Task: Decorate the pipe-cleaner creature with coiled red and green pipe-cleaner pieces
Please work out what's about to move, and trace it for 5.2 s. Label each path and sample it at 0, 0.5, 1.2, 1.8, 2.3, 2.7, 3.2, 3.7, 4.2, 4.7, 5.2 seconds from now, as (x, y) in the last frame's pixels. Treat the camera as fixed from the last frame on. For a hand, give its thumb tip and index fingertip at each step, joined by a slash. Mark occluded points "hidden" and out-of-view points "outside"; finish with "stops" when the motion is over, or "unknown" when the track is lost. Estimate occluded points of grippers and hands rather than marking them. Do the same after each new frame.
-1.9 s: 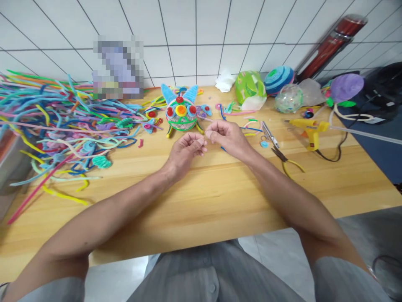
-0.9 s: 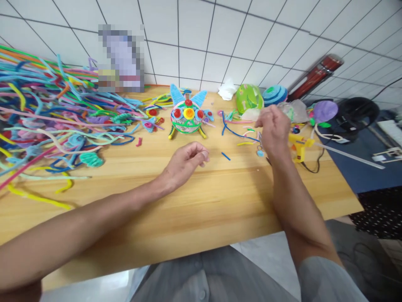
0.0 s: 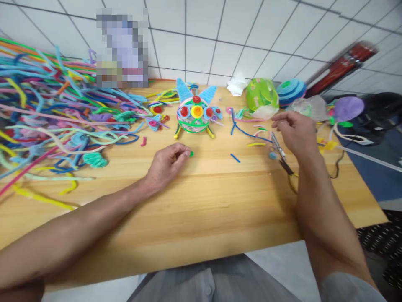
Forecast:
small green pipe-cleaner coil: (191, 154) (189, 153) (191, 152) (189, 150) (190, 150) (190, 150) (190, 150) (195, 160) (199, 173) stops
yellow hot glue gun: (326, 144) (326, 144) (326, 144) (326, 144) (326, 144) (319, 145) (279, 124) (238, 146) (233, 156) (230, 162) (230, 163)
left hand: (189, 154)/(189, 156) (183, 152)/(187, 152) (189, 154)/(189, 157) (189, 152)/(186, 155) (189, 153)/(186, 155) (189, 153)/(186, 156) (187, 151)/(186, 155) (190, 160)/(191, 162) (195, 175)/(196, 169) stops
right hand: (280, 123)/(271, 119) (192, 155)/(191, 154) (194, 152)/(195, 154) (204, 142)/(211, 150) (304, 153)/(307, 164) (307, 147)/(321, 156) (262, 136)/(265, 141) (224, 154)/(231, 154) (230, 161)/(230, 155) (232, 166)/(226, 159) (231, 167)/(226, 159)

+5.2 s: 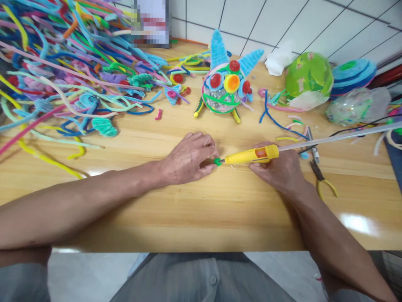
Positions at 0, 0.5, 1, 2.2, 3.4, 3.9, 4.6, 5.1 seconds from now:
yellow hot glue gun: (255, 155) (255, 155) (255, 155) (257, 156) (273, 152) outside (360, 148) (369, 154)
right hand: (255, 160)/(249, 150) (255, 160)/(248, 151) (256, 160)/(249, 151) (259, 159)/(255, 156) (258, 159)/(261, 151) outside (345, 154)/(350, 160) (273, 171)/(274, 165)

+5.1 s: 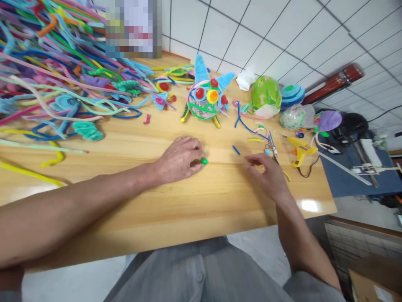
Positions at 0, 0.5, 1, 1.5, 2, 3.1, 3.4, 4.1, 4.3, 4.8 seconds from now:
left hand: (202, 162)/(203, 160) (201, 163)/(203, 161) (201, 163)/(203, 161) (202, 163)/(202, 161) (202, 163)/(203, 161) (204, 162)/(203, 161) (204, 163)/(205, 162) (205, 160)/(208, 159) (202, 153)/(202, 155) (200, 152)/(203, 154)
right hand: (247, 165)/(247, 161) (213, 165)/(210, 161) (211, 165)/(208, 163) (210, 164)/(208, 163) (209, 163)/(207, 163) (210, 162)/(209, 161) (209, 163)/(208, 161) (210, 164)/(209, 161) (208, 165)/(206, 163) (213, 162)/(212, 162)

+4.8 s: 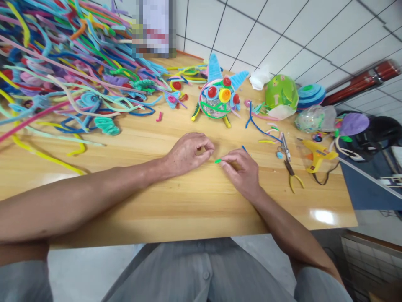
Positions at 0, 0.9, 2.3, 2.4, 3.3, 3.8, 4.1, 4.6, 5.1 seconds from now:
small green pipe-cleaner coil: (218, 161) (230, 163) (249, 102) (249, 99) (225, 51) (217, 57) stops
left hand: (209, 151)/(211, 153) (230, 166)/(223, 167) (244, 104)/(221, 117) (247, 102)/(223, 116) (211, 65)/(211, 63) (210, 69)/(212, 65) (210, 70)/(212, 65) (209, 72)/(212, 66) (213, 68)/(212, 65)
right hand: (221, 161)/(220, 162) (234, 167)/(230, 169) (240, 117)/(240, 111) (241, 116)/(240, 113) (232, 57)/(232, 60) (224, 64)/(223, 67) stops

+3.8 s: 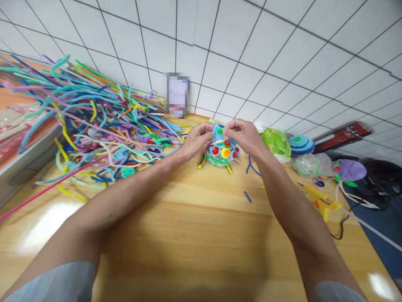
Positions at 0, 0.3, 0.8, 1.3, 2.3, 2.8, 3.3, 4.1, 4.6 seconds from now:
left hand: (214, 135)/(216, 131) (214, 135)/(216, 131) (214, 136)/(215, 132) (217, 135)/(216, 133) (221, 133)/(215, 134) (217, 133)/(214, 137) (209, 117)/(206, 123) (218, 189)/(211, 189) (214, 195)/(208, 194)
right hand: (225, 132)/(224, 133) (224, 133)/(223, 134) (224, 133)/(223, 134) (223, 131)/(222, 133) (235, 127)/(235, 128) (239, 185)/(239, 184) (223, 216)/(220, 206) (217, 228)/(215, 206) (218, 230)/(214, 216)

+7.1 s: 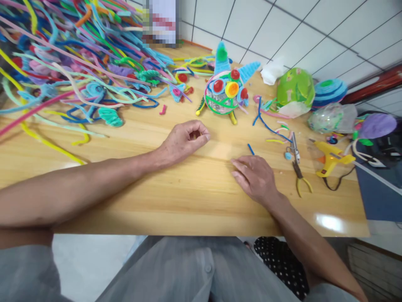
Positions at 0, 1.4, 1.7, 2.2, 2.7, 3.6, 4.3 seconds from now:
right hand: (233, 171)/(229, 164) (226, 166)/(235, 166) (237, 158)/(236, 161) (247, 143)/(246, 147) (241, 145)/(243, 148) (243, 146)/(237, 144) (241, 148)/(235, 146)

